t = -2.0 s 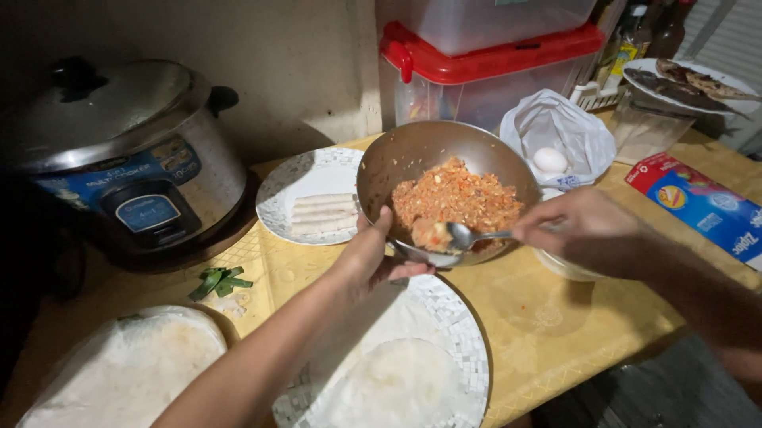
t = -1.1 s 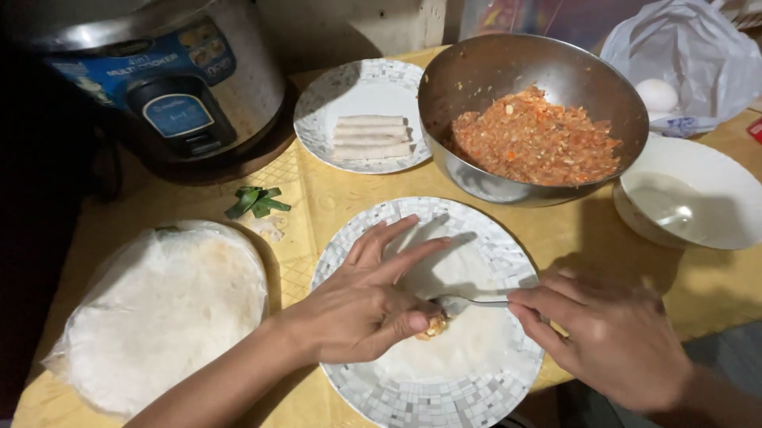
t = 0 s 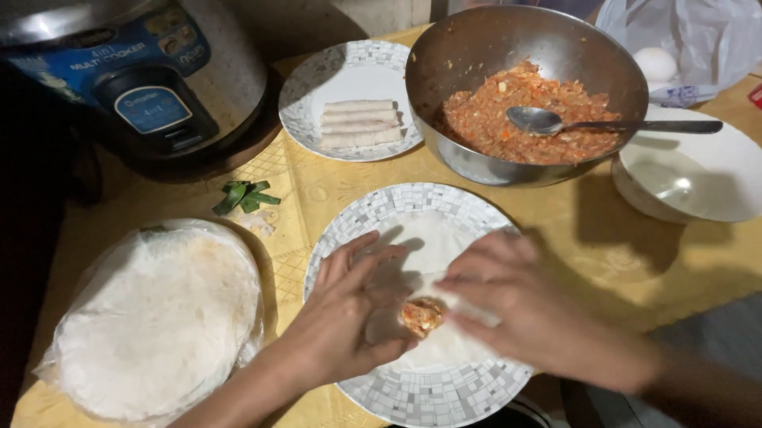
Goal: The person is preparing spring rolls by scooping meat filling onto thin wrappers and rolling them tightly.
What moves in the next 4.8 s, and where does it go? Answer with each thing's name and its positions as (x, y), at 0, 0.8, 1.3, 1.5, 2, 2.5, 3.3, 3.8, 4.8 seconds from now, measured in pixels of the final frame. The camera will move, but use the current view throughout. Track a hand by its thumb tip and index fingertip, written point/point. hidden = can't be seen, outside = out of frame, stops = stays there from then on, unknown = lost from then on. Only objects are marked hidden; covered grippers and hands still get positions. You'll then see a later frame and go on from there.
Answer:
portion of meat filling: (421, 316) (427, 315) (420, 316) (424, 316) (424, 318) (425, 319) (423, 317) (417, 320) (448, 318)
left hand: (411, 347)/(419, 289) (420, 315)/(415, 298) (413, 333)/(412, 327) (410, 330)/(410, 320) (419, 329)/(415, 298) (416, 326)/(414, 299) (404, 316)/(405, 307) (398, 325)/(407, 313) (444, 329)/(451, 304)
right hand: (447, 315)/(435, 284) (438, 340)/(426, 297) (433, 330)/(429, 310) (443, 326)/(436, 305) (441, 321)/(440, 306) (428, 338)/(416, 303) (458, 346)/(423, 320) (426, 318)/(432, 311) (460, 324)/(447, 299)

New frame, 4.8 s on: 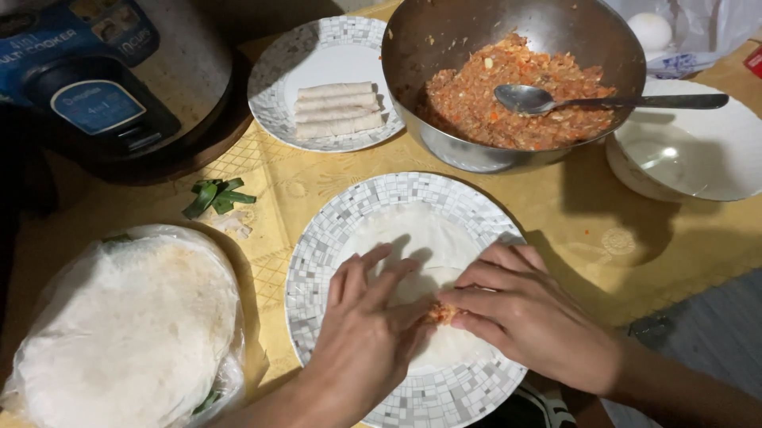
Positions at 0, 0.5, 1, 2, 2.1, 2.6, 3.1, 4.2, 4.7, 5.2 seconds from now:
metal spoon: (583, 102) (583, 102) (583, 102) (463, 62) (457, 67) (443, 59) (519, 181) (571, 123) (551, 92) (564, 91)
portion of meat filling: (438, 314) (442, 312) (418, 314) (418, 314) (418, 314) (418, 314) (418, 314) (435, 313) stops
left hand: (434, 330)/(440, 302) (442, 319)/(442, 293) (430, 339)/(414, 257) (355, 293)/(338, 267) (355, 292)/(338, 267) (351, 293)/(336, 257) (289, 262)/(356, 252) (453, 329)/(458, 310) (463, 330)/(458, 289) (462, 344)/(456, 280)
right hand: (450, 323)/(436, 297) (489, 316)/(454, 293) (632, 108)/(662, 74) outside/(499, 45) (495, 2)/(487, 50) (462, 12)/(510, 48) (543, 162)/(588, 162) (606, 73)/(654, 30) (601, 41)/(604, 43) (501, 298)/(494, 286)

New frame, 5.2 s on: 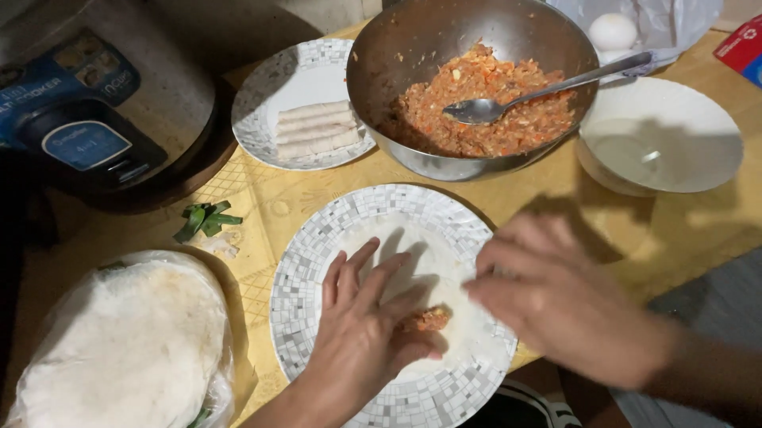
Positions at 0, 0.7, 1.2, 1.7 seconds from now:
portion of meat filling: (423, 321) (397, 323) stops
left hand: (445, 349)/(436, 286) (305, 296)/(318, 264) (317, 344)/(323, 317) (383, 345)/(383, 332)
right hand: (477, 302)/(470, 290) (454, 367)/(446, 345) (445, 352)/(431, 350) (439, 385)/(421, 321)

